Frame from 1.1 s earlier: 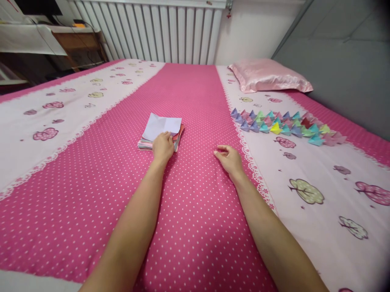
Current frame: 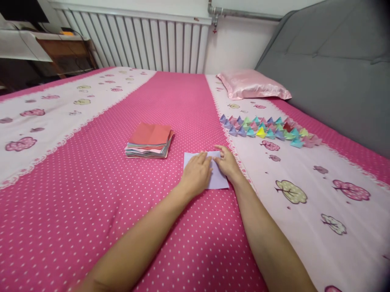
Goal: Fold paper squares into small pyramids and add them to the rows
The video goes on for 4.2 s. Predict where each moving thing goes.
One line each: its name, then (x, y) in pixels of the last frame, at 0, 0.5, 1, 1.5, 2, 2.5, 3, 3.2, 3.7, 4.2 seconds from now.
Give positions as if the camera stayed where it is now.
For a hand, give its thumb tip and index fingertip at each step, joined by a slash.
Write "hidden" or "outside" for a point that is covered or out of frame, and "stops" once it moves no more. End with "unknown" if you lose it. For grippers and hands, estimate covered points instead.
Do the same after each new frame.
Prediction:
lavender paper square: (208, 170) (207, 170) (206, 171) (201, 172) (206, 172) (205, 159) (201, 153) (201, 155) (201, 170) (198, 169)
left hand: (214, 170)/(211, 160) (202, 176)/(204, 160) (200, 180)/(196, 159) (194, 196)/(188, 157) (197, 172)/(190, 148) (188, 152)/(184, 136) (187, 147)/(188, 138) (189, 148)/(191, 138) (202, 164)/(199, 151) (199, 175)/(199, 159)
right hand: (215, 158)/(215, 146) (186, 164)/(189, 149) (191, 166)/(197, 155) (203, 163)/(215, 152) (217, 153)/(217, 148) (217, 154)/(217, 151) (214, 156)/(217, 150) (212, 162)/(213, 149) (212, 170)/(213, 156) (184, 169)/(185, 155)

